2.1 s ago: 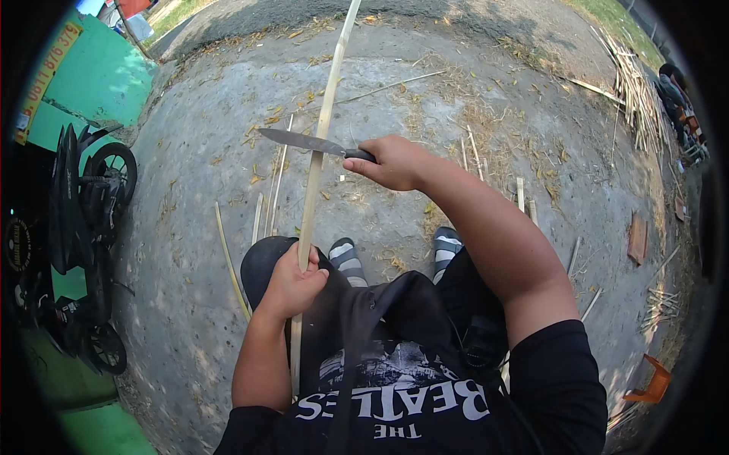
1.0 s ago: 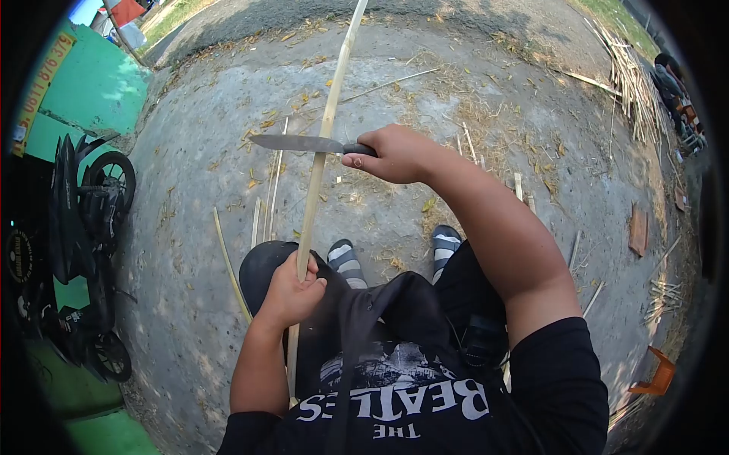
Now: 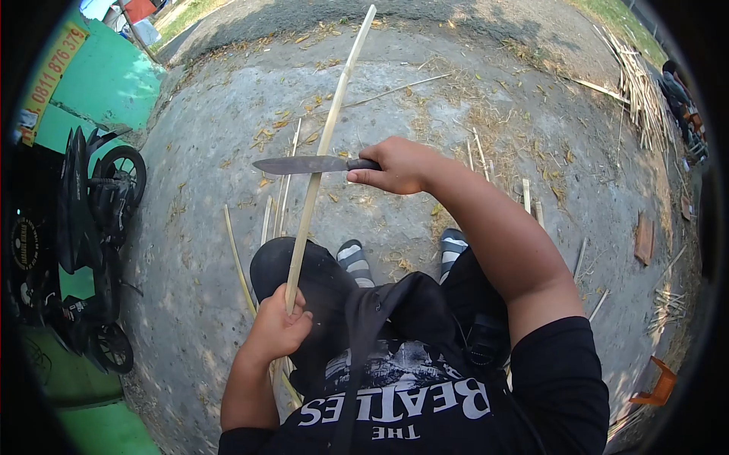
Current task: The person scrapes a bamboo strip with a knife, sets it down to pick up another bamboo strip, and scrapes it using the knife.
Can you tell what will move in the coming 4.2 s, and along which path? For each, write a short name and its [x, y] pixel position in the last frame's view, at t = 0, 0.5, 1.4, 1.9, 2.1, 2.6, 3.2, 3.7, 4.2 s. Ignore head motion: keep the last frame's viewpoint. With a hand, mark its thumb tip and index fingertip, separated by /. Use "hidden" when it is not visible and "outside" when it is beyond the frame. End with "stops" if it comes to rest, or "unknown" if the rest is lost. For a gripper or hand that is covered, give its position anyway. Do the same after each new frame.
long bamboo strip: [309, 208] [309, 215] [326, 218] [341, 206] [344, 200] [353, 193] [364, 177] [326, 178] [314, 191]
knife with black handle: [321, 164] [315, 183] [342, 134] [388, 74] [381, 77] [371, 73] [384, 71] [333, 159] [317, 182]
left hand: [309, 314]/[299, 304] [311, 316]/[302, 307] [321, 316]/[311, 319] [306, 301]/[324, 305] [306, 301]/[325, 305] [323, 304]/[335, 303] [351, 279]/[349, 275] [322, 221]/[324, 230] [318, 227]/[316, 232]
right hand: [349, 179]/[372, 173] [344, 197]/[368, 187] [364, 155]/[383, 163] [378, 115]/[379, 120] [375, 118]/[371, 115] [368, 122]/[363, 118] [381, 118]/[377, 115] [365, 166]/[381, 168] [350, 196]/[366, 180]

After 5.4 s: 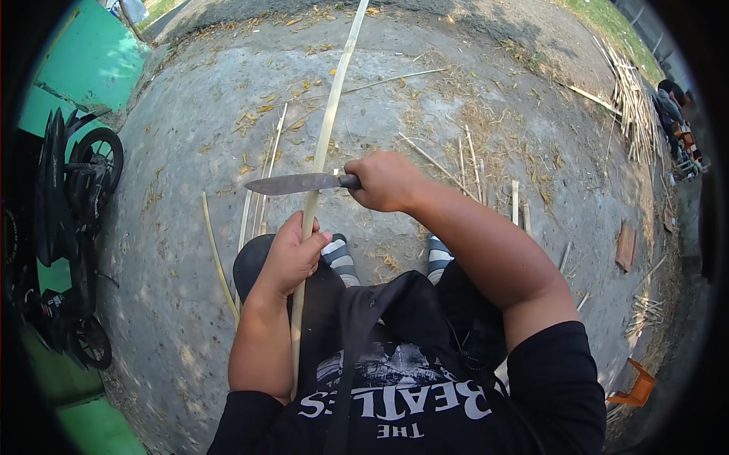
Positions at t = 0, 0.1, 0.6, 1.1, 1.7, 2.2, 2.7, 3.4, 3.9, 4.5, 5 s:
long bamboo strip: [313, 193] [316, 199] [312, 196] [318, 191] [326, 184] [328, 194] [340, 200] [329, 193] stops
knife with black handle: [312, 181] [318, 186] [312, 182] [330, 145] [319, 195] [330, 178] [336, 145] [335, 152] [344, 143] [354, 123] [352, 127]
left hand: [328, 233]/[318, 229] [331, 236]/[320, 231] [329, 232]/[317, 227] [333, 236]/[320, 230] [337, 231]/[326, 234] [345, 238]/[326, 238] [350, 247]/[330, 244] [326, 223]/[323, 241] stops
right hand: [358, 192]/[359, 184] [363, 186]/[366, 178] [357, 190]/[359, 184] [372, 169]/[375, 166] [364, 195]/[369, 189] [371, 181]/[377, 177] [376, 165]/[378, 164] [376, 168]/[379, 168] [377, 168]/[378, 166] [379, 155]/[381, 155] [379, 165]/[383, 163]

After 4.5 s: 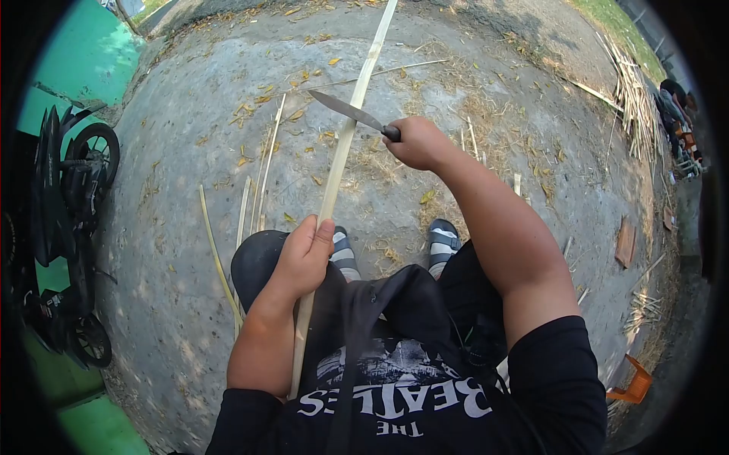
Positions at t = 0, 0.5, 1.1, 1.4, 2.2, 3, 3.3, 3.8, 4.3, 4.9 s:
long bamboo strip: [333, 184] [333, 183] [340, 188] [320, 193] [322, 193] [326, 201] [331, 203] [330, 200] [332, 206] [334, 212]
knife with black handle: [357, 114] [355, 117] [336, 142] [361, 93] [322, 169] [334, 151] [341, 151] [329, 166] [341, 150] [335, 168]
left hand: [328, 221]/[326, 241] [328, 218]/[327, 238] [338, 219]/[334, 237] [315, 227]/[326, 227] [345, 226]/[331, 224] [344, 237]/[329, 232] [347, 238]/[332, 234] [348, 240]/[331, 234] [350, 251]/[330, 244] [347, 256]/[328, 246]
right hand: [382, 147]/[384, 147] [382, 157]/[386, 155] [370, 169]/[380, 166] [373, 147]/[388, 151] [368, 186]/[373, 177] [376, 171]/[377, 168] [383, 169]/[386, 167] [384, 175]/[383, 172] [391, 167]/[392, 164] [391, 177]/[389, 176]

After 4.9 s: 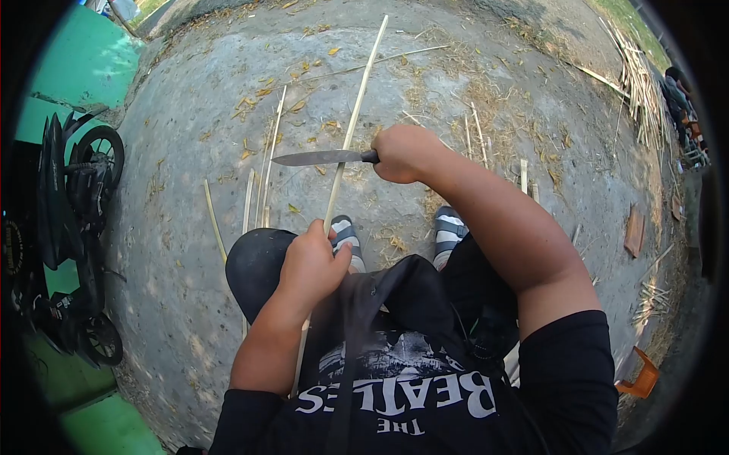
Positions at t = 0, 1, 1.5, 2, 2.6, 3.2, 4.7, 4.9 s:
long bamboo strip: [333, 200] [334, 182] [335, 182] [338, 184] [338, 182] [317, 201] [327, 175] [328, 179]
knife with black handle: [333, 156] [341, 143] [350, 117] [337, 140] [338, 130] [434, 42] [321, 146] [328, 140]
left hand: [347, 244]/[328, 235] [347, 251]/[328, 240] [349, 252]/[329, 241] [352, 254]/[331, 242] [350, 260]/[329, 245] [338, 284]/[313, 270] [355, 203]/[338, 200] [356, 210]/[335, 206]
right hand: [390, 163]/[389, 162] [396, 155]/[395, 152] [400, 142]/[397, 142] [397, 152]/[396, 152] [398, 147]/[395, 146] [406, 72]/[402, 78] [377, 154]/[379, 147] [378, 153]/[380, 150]

